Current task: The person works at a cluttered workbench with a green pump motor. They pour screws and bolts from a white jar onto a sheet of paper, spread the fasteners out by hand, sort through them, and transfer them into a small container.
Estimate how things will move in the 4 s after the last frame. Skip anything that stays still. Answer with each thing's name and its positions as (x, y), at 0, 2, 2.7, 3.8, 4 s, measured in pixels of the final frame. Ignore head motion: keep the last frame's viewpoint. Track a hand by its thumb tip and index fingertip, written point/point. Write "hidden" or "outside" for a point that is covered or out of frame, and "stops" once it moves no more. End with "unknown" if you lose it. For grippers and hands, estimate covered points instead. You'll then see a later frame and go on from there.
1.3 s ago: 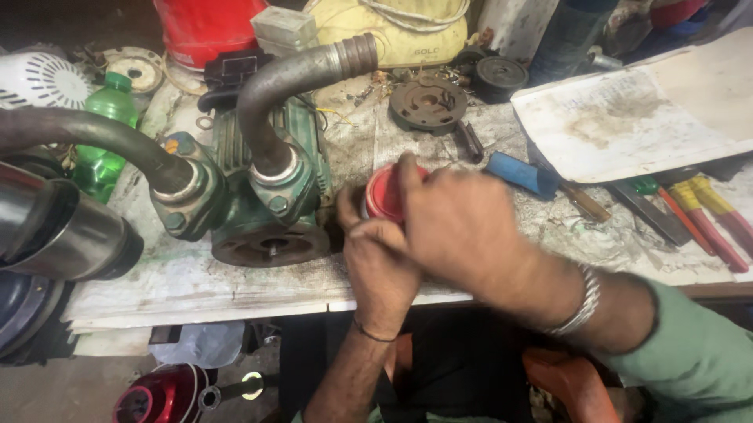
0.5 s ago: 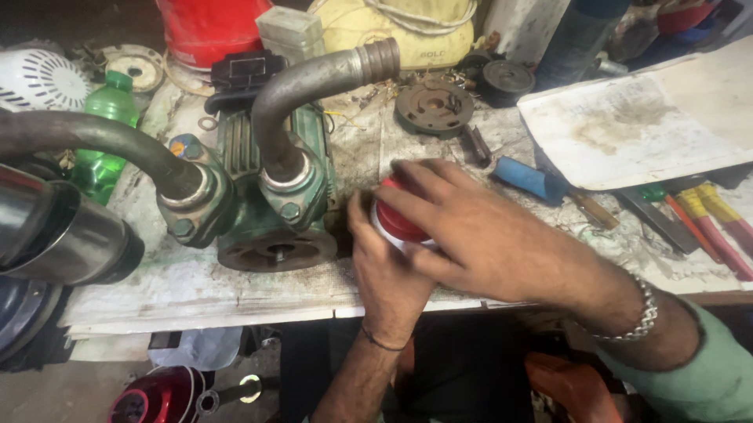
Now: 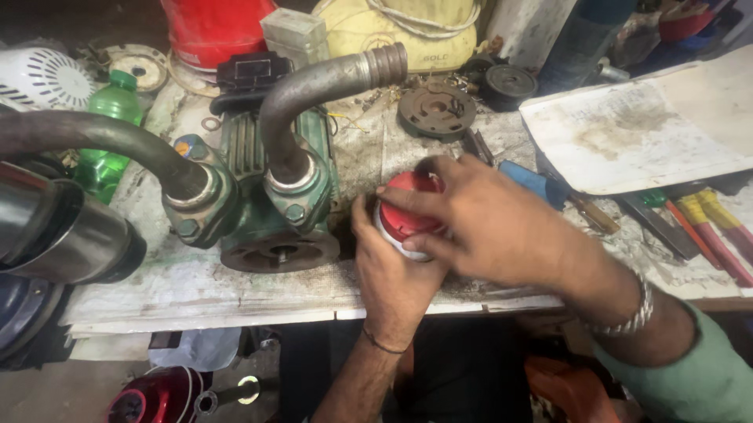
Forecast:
white jar with red lid: (408, 214) (364, 91) stops
small grey plastic container: (296, 45) hidden (417, 214) (447, 243) (443, 243)
grey rectangular container lid: (293, 25) hidden (425, 145) (450, 98) (450, 98)
stained sheet of paper: (641, 125) (641, 125) (641, 125) (618, 130) (627, 125)
pile of screws and bolts: hidden hidden (422, 211) (442, 245) (438, 244)
left hand: (454, 241)/(360, 193) (456, 230)/(362, 188) (461, 233)/(370, 184) (472, 264)/(412, 202) (474, 268)/(407, 202)

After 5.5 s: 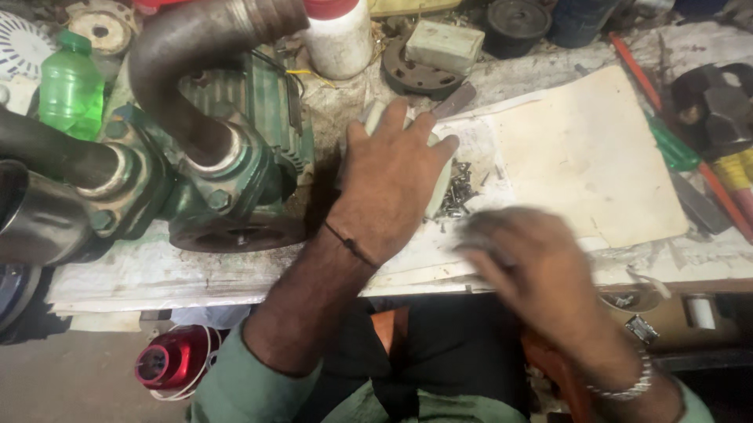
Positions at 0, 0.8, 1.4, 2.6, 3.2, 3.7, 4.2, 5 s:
small grey plastic container: (433, 176) (414, 97) (425, 99) (420, 158) (398, 134) (341, 98) (348, 98) (348, 98)
pile of screws and bolts: (458, 192) (474, 196) (474, 196) (474, 196) (474, 196) (430, 174) (448, 175) (464, 176)
left hand: (419, 181)/(448, 138) (438, 171)/(490, 116) (439, 171)/(503, 118) (401, 200)/(418, 157) (386, 172)/(392, 152) (375, 138)/(332, 84) (363, 197)/(358, 161) (355, 225)/(372, 186)
right hand: (458, 260)/(466, 230) (503, 203)/(510, 167) (476, 214)/(493, 175) (478, 187)/(472, 170) (489, 179)/(478, 166) (449, 231)/(432, 194) (518, 207)/(508, 180) (544, 184)/(552, 159)

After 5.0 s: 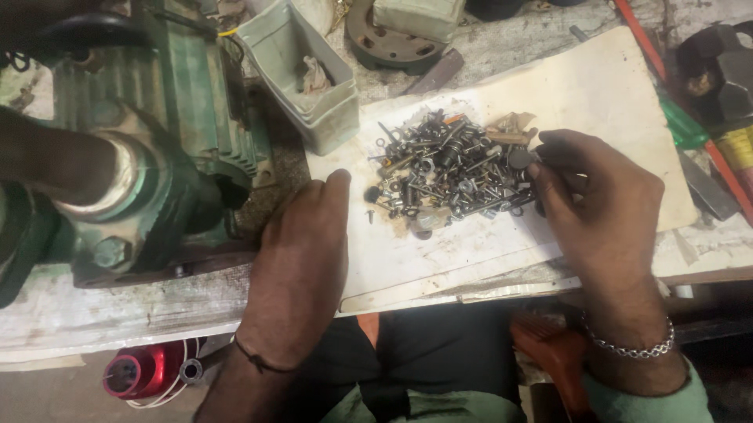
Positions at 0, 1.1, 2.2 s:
left hand: (326, 228)/(341, 183) (413, 216)/(435, 197) (439, 236)/(462, 197)
right hand: (537, 169)/(547, 139) (486, 219)/(487, 186) (530, 196)/(501, 182)

